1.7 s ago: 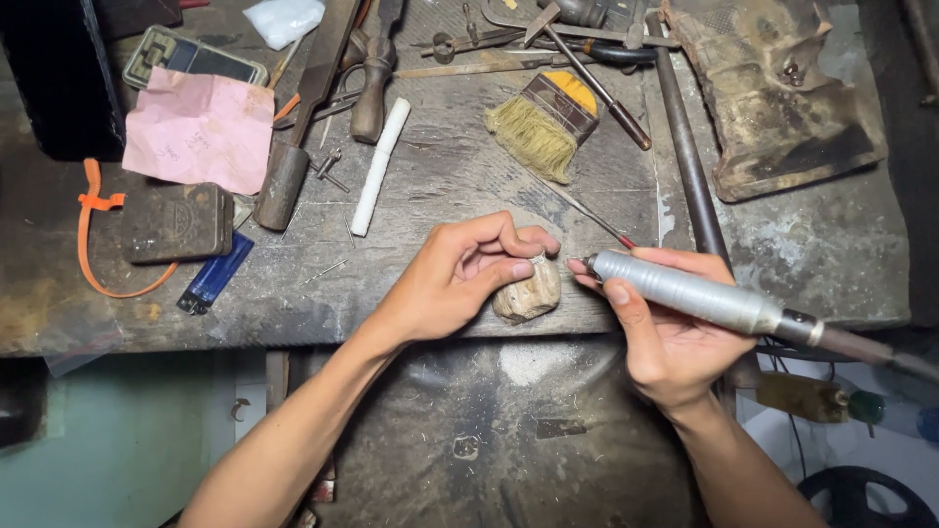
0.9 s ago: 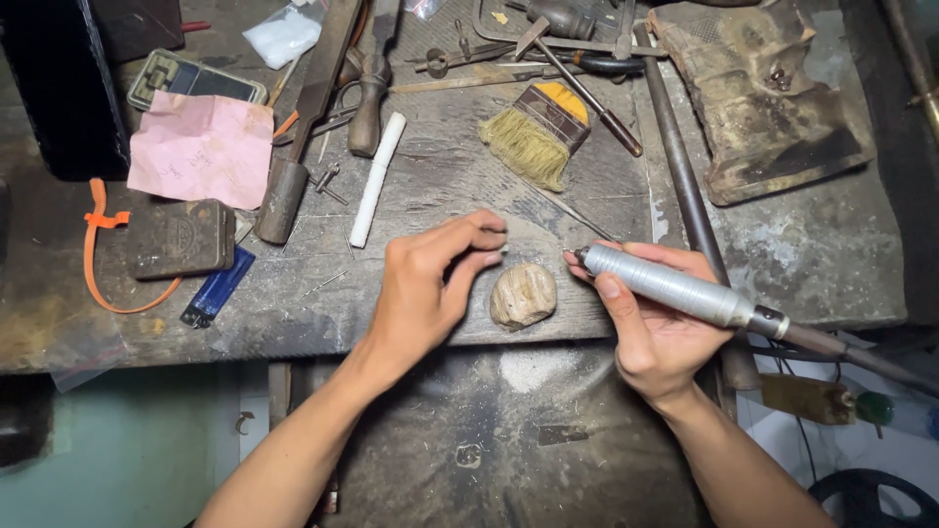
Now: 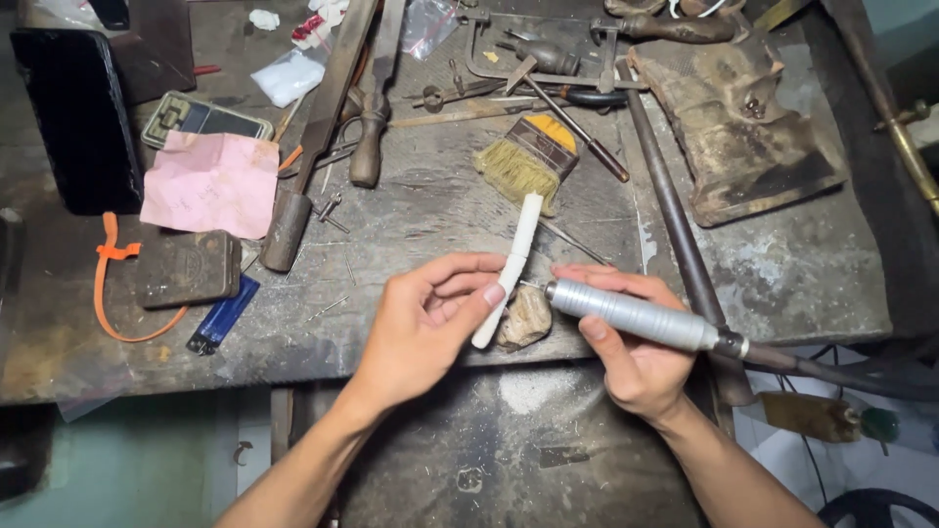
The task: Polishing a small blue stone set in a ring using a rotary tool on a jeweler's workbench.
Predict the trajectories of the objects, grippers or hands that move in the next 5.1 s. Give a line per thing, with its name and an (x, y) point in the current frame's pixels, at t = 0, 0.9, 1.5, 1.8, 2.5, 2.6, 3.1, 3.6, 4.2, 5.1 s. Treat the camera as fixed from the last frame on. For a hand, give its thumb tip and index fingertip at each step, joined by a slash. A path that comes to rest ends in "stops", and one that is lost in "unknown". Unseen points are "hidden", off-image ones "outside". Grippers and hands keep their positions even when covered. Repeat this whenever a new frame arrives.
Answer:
silver rotary tool handpiece: (643, 318) (652, 292) (645, 297) (645, 298) (639, 310) (639, 304) (639, 298) (671, 304) (656, 295) (658, 284)
small silver ring: hidden (494, 279) (526, 284) (524, 284) (525, 287) (526, 286) (525, 288) (525, 285) (514, 277) (509, 282)
white wax stick: (514, 270) (395, 219) stops
left hand: (502, 298)/(509, 266) (470, 285)/(510, 262) (517, 289)/(520, 285) (514, 289)/(519, 282) (520, 289)/(520, 291) (520, 290)/(519, 294) (522, 289)/(515, 294) (515, 286)/(512, 294) (510, 292)/(501, 273) (515, 297)/(493, 259)
right hand: (584, 320)/(591, 286) (594, 286)/(609, 262) (593, 287)/(604, 272) (589, 289)/(604, 274) (564, 297)/(588, 280) (561, 297)/(583, 277) (569, 291)/(588, 270) (600, 297)/(627, 274) (594, 289)/(610, 266) (600, 283)/(615, 258)

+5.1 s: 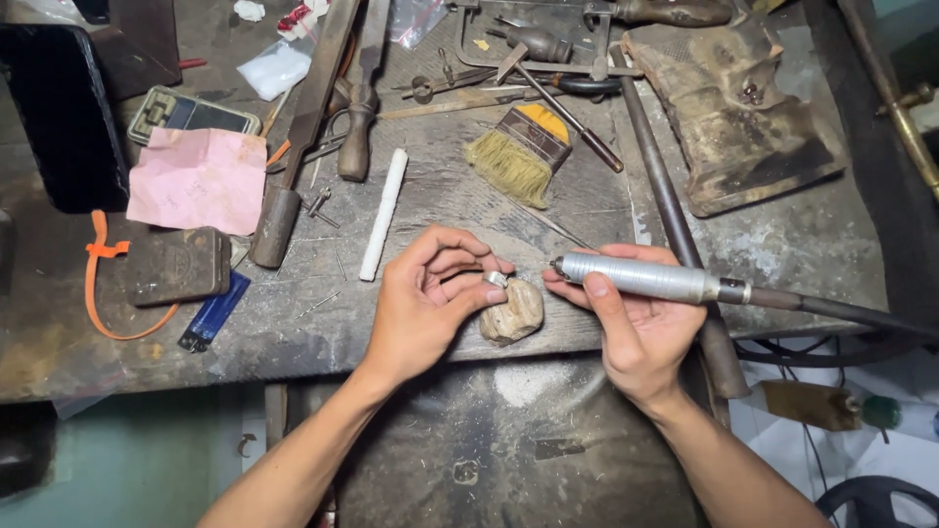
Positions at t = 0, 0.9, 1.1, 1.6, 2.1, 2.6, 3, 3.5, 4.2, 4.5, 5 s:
silver rotary tool handpiece: (648, 279) (646, 279) (648, 280) (641, 289) (627, 306) (647, 289) (639, 284) (640, 296) stops
small silver ring: (497, 279) (473, 258) (469, 261) (469, 261) (469, 261) (469, 261) (509, 279) stops
white wax stick: (384, 214) (384, 214) (384, 214) (461, 234) (505, 272) (377, 216) stops
left hand: (504, 293)/(481, 255) (479, 268)/(482, 236) (468, 267)/(465, 222) (450, 265)/(455, 254) (493, 289)/(504, 285) (465, 274)/(468, 224) (502, 288)/(512, 253) (500, 285)/(511, 286) (506, 286)/(500, 296) (506, 286)/(507, 288) (507, 285)/(506, 289)
right hand: (589, 278)/(605, 252) (589, 281)/(603, 253) (589, 281)/(604, 253) (581, 291)/(598, 261) (566, 307)/(585, 277) (592, 282)/(614, 257) (586, 282)/(594, 261) (581, 294)/(598, 270) stops

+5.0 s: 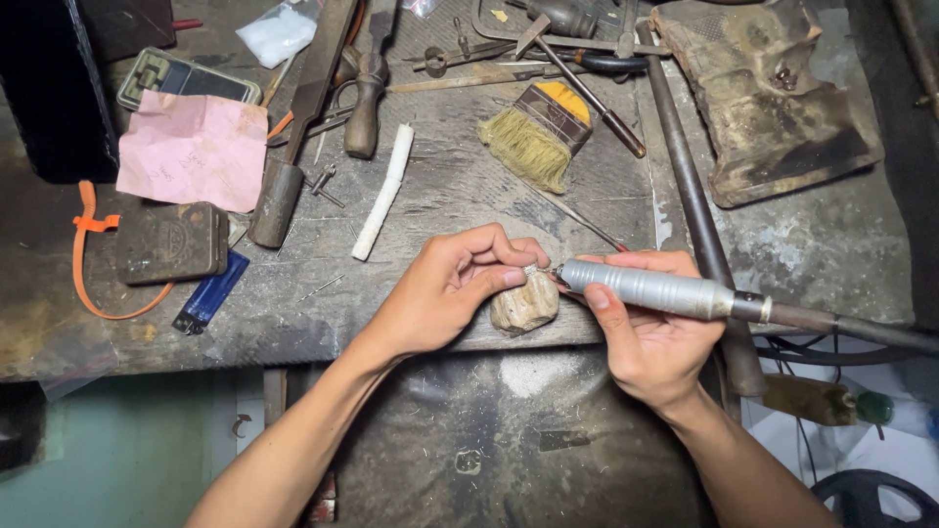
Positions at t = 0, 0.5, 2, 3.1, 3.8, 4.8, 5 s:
left hand: (522, 272)/(522, 276) (523, 273)/(519, 279) (526, 270)/(518, 279) (519, 273)/(503, 284) stops
right hand: (594, 284)/(619, 263) (587, 286)/(612, 263) (599, 276)/(622, 255) (604, 282)/(619, 261) (577, 290)/(594, 266) (577, 282)/(595, 260) (576, 284)/(592, 257)

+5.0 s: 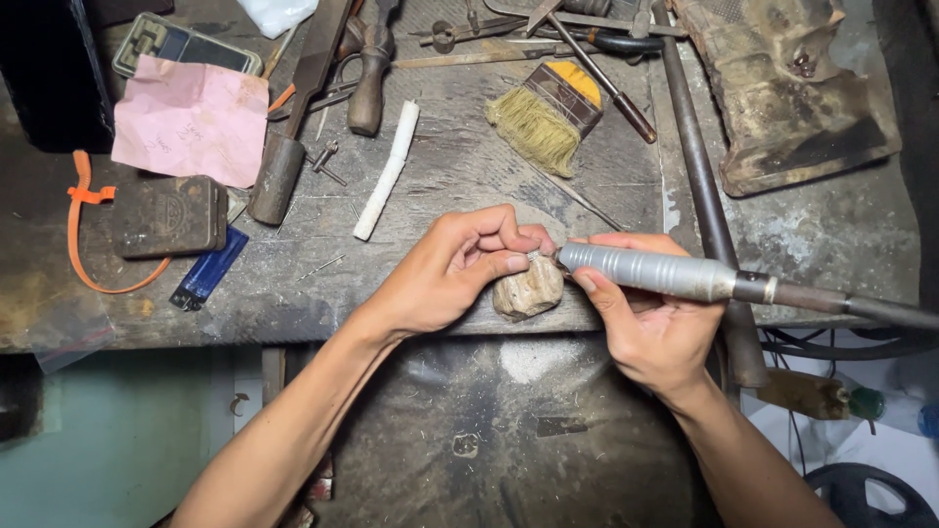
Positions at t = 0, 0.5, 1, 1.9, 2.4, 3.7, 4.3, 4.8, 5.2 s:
silver rotary tool handpiece: (663, 274) (662, 271) (662, 270) (661, 271) (661, 270) (693, 280) (687, 271) (706, 261) (707, 261)
small silver ring: (534, 255) (534, 254) (533, 254) (533, 254) (534, 255) (534, 254) (527, 247) (485, 215) (493, 292)
left hand: (530, 254)/(513, 265) (531, 255)/(512, 264) (531, 257)/(515, 264) (532, 256)/(514, 264) (530, 257)/(512, 266) (525, 257)/(518, 258) (524, 264)/(526, 229) (492, 235)/(491, 229) (512, 321)/(489, 301)
right hand: (584, 270)/(601, 242) (582, 267)/(599, 244) (580, 268)/(599, 244) (575, 269)/(596, 243) (574, 267)/(591, 243) (601, 266)/(627, 239) (608, 256)/(631, 227) (629, 244)/(648, 210) (630, 245)/(645, 207)

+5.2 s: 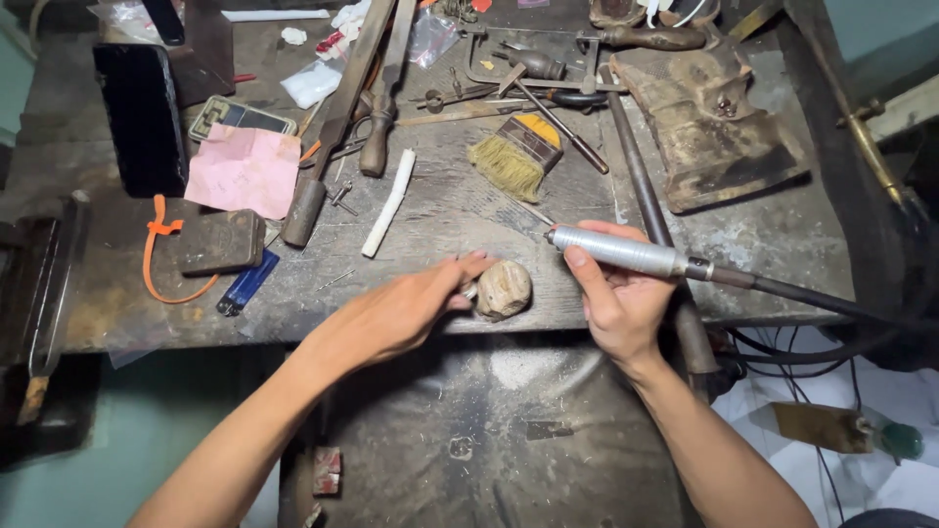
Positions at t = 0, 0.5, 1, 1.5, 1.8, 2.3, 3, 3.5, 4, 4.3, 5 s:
silver rotary tool handpiece: (628, 252) (631, 254) (632, 252) (623, 253) (626, 252) (618, 259) (604, 260) (621, 253) (627, 240) (613, 245) (608, 260)
small silver ring: (469, 290) (472, 316) (474, 341) (445, 283) (445, 283) (445, 283) (445, 283) (445, 283) (500, 246) (508, 253) (508, 255)
white wax stick: (392, 204) (392, 204) (392, 204) (392, 204) (392, 204) (490, 185) (515, 217) (429, 199) (434, 205) stops
left hand: (475, 302)/(461, 291) (437, 305)/(451, 256) (468, 358)/(474, 344) (464, 335)/(440, 358) (417, 309)/(441, 266) (471, 208)/(480, 195) (497, 236)/(511, 225) (417, 207)/(421, 188) (486, 248)/(500, 225) (494, 251)/(510, 227) (497, 251)/(509, 240)
right hand: (568, 243)/(578, 213) (575, 250)/(586, 227) (573, 253)/(586, 226) (565, 247)/(577, 221) (566, 248)/(578, 221) (560, 251)/(568, 225) (547, 255)/(564, 232) (582, 248)/(584, 225) (597, 239)/(596, 220) (574, 241)/(582, 223) (562, 253)/(572, 237)

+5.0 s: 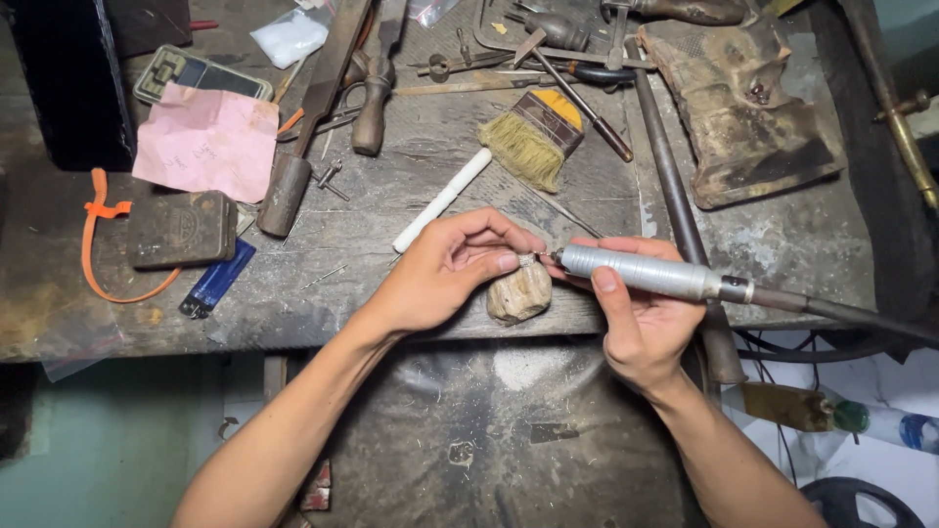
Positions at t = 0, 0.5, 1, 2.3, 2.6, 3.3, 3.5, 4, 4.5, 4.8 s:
right hand: (598, 266)/(606, 246) (590, 268)/(606, 252) (591, 268)/(606, 254) (592, 269)/(610, 262) (591, 268)/(609, 259) (586, 267)/(606, 259) (584, 269)/(606, 259) (583, 267)/(607, 256) (573, 269)/(599, 258) (570, 268)/(600, 257)

